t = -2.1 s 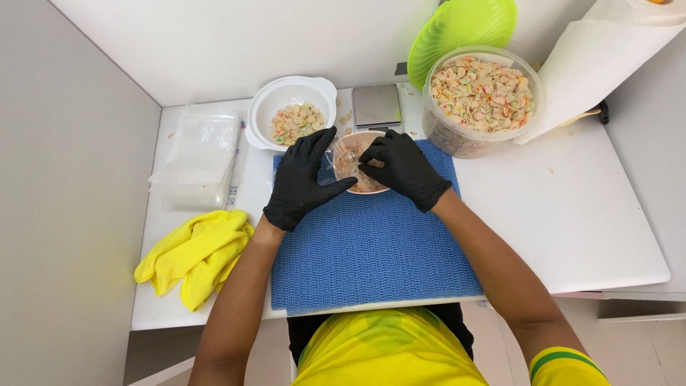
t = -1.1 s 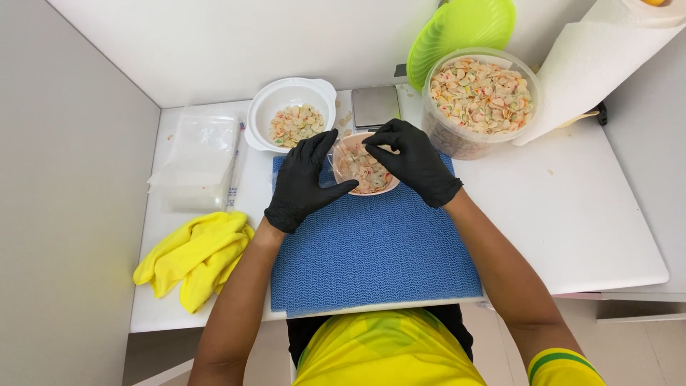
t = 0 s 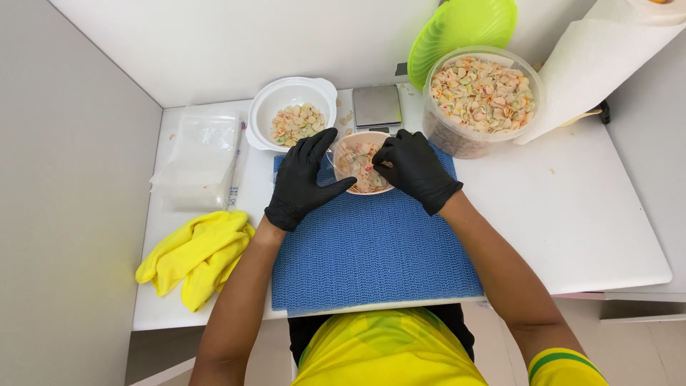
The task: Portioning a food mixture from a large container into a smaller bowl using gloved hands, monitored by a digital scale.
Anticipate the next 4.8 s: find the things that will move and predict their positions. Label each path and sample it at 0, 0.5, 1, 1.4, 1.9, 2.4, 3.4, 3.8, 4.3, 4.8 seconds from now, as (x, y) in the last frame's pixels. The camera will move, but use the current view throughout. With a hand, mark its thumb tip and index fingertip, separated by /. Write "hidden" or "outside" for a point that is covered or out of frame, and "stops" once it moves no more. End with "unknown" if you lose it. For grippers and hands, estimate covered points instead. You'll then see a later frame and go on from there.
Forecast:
left hand: (355, 179)/(335, 129) (357, 182)/(337, 130) (354, 178)/(332, 128) (356, 181)/(336, 130) (348, 176)/(324, 125) (354, 181)/(334, 129) (354, 183)/(334, 132) (355, 184)/(335, 133) (346, 175)/(318, 122) (353, 182)/(330, 128)
right hand: (376, 169)/(378, 164) (370, 151)/(372, 145) (374, 159)/(372, 150) (375, 155)/(370, 149) (365, 164)/(360, 153) (370, 140)/(359, 137) (382, 172)/(379, 162) (380, 150)/(372, 135) (378, 164)/(375, 156) (372, 147)/(368, 140)

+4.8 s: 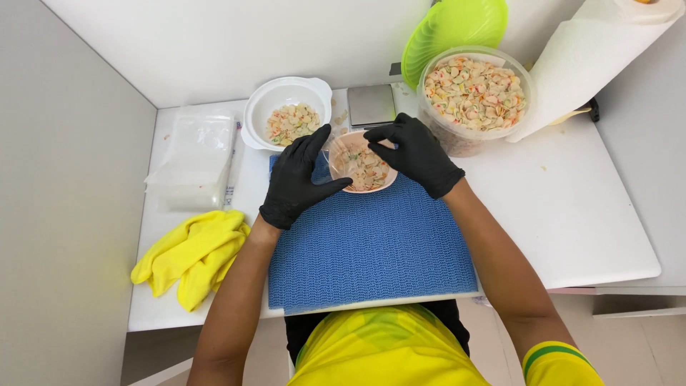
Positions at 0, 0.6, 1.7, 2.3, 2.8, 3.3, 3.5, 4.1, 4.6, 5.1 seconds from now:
small clear plastic bag: (331, 159) (332, 158) (324, 155) (331, 157) (336, 158) (337, 160) (338, 161) (335, 156) (344, 157) (298, 144)
left hand: (350, 179)/(328, 125) (351, 178)/(327, 124) (345, 172)/(322, 124) (347, 173)/(326, 126) (350, 177)/(330, 128) (353, 178)/(333, 128) (354, 180)/(334, 130) (352, 174)/(330, 126) (362, 180)/(343, 122) (319, 160)/(286, 100)
right hand: (369, 144)/(365, 138) (356, 138)/(355, 131) (372, 166)/(370, 159) (361, 171)/(357, 156) (358, 140)/(363, 137) (365, 163)/(366, 161) (367, 146)/(365, 143) (362, 170)/(367, 166) (366, 135)/(368, 125) (360, 165)/(360, 160)

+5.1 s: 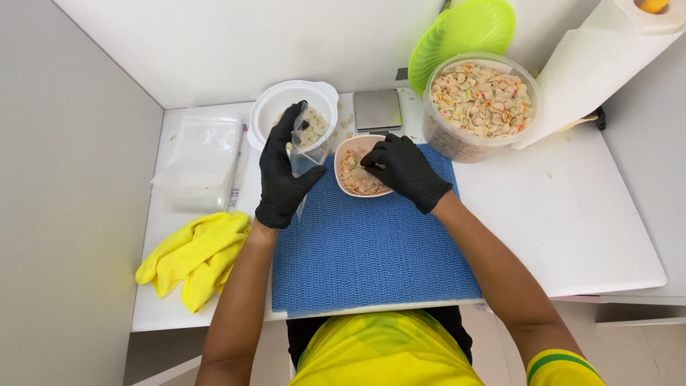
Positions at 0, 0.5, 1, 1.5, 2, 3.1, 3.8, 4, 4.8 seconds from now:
small clear plastic bag: (307, 148) (335, 149) (349, 161) (340, 156) (346, 159) stops
left hand: (328, 164)/(295, 104) (356, 166)/(333, 118) (366, 181)/(347, 129) (358, 173)/(334, 125) (363, 177)/(341, 129) (360, 174)/(341, 123) (360, 176)/(340, 127) stops
right hand: (367, 168)/(366, 164) (372, 155)/(370, 149) (382, 150)/(374, 142) (369, 172)/(368, 164) (371, 145)/(377, 145) (370, 148)/(376, 144) (364, 143)/(363, 141) (370, 166)/(371, 156) (370, 149)/(373, 139)

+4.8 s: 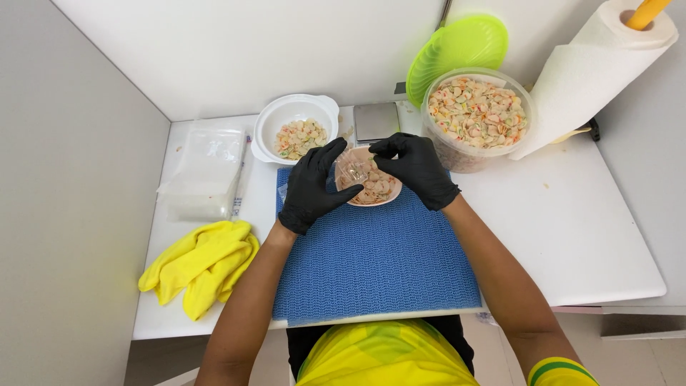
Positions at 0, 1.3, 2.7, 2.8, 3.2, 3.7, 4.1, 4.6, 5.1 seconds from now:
small clear plastic bag: (345, 169) (340, 167) (345, 170) (343, 168) (327, 157) (337, 164) (342, 168) stops
left hand: (360, 186)/(343, 141) (358, 185)/(339, 138) (359, 187)/(343, 140) (359, 186)/(342, 139) (346, 176)/(321, 127) (354, 180)/(334, 134) (357, 185)/(340, 138) stops
right hand: (369, 159)/(372, 150) (369, 181)/(370, 177) (369, 154)/(370, 150) (373, 147)/(364, 140) (369, 179)/(371, 172) (367, 178)/(366, 168) (370, 168)/(377, 165) (363, 155)/(359, 149) (380, 178)/(378, 175)

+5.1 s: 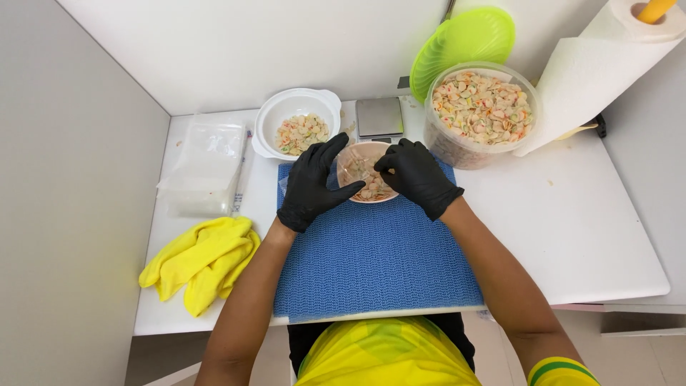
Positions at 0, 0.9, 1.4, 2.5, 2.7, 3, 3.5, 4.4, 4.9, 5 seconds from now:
right hand: (382, 174)/(380, 171) (373, 167)/(376, 159) (370, 164)/(376, 160) (364, 143)/(359, 138) (373, 182)/(370, 170) (373, 165)/(373, 155) (371, 178)/(372, 173) (372, 176)/(373, 171) (376, 180)/(380, 173) (378, 180)/(380, 173)

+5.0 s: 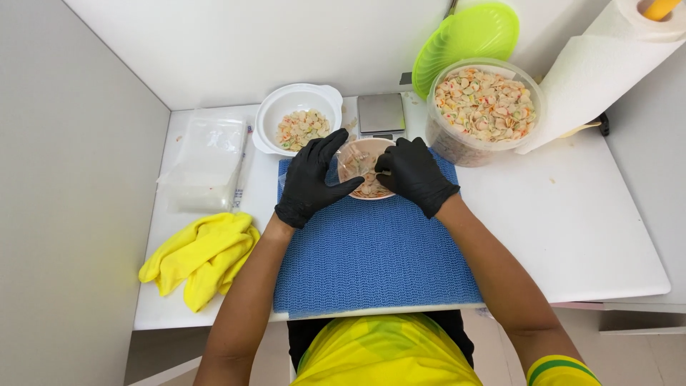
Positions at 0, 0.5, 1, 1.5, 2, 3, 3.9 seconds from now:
right hand: (379, 177)/(381, 170) (377, 151)/(375, 146) (377, 157)/(376, 153) (382, 172)/(384, 168) (376, 145)/(370, 140) (372, 175)/(370, 170) (372, 159)/(374, 159)

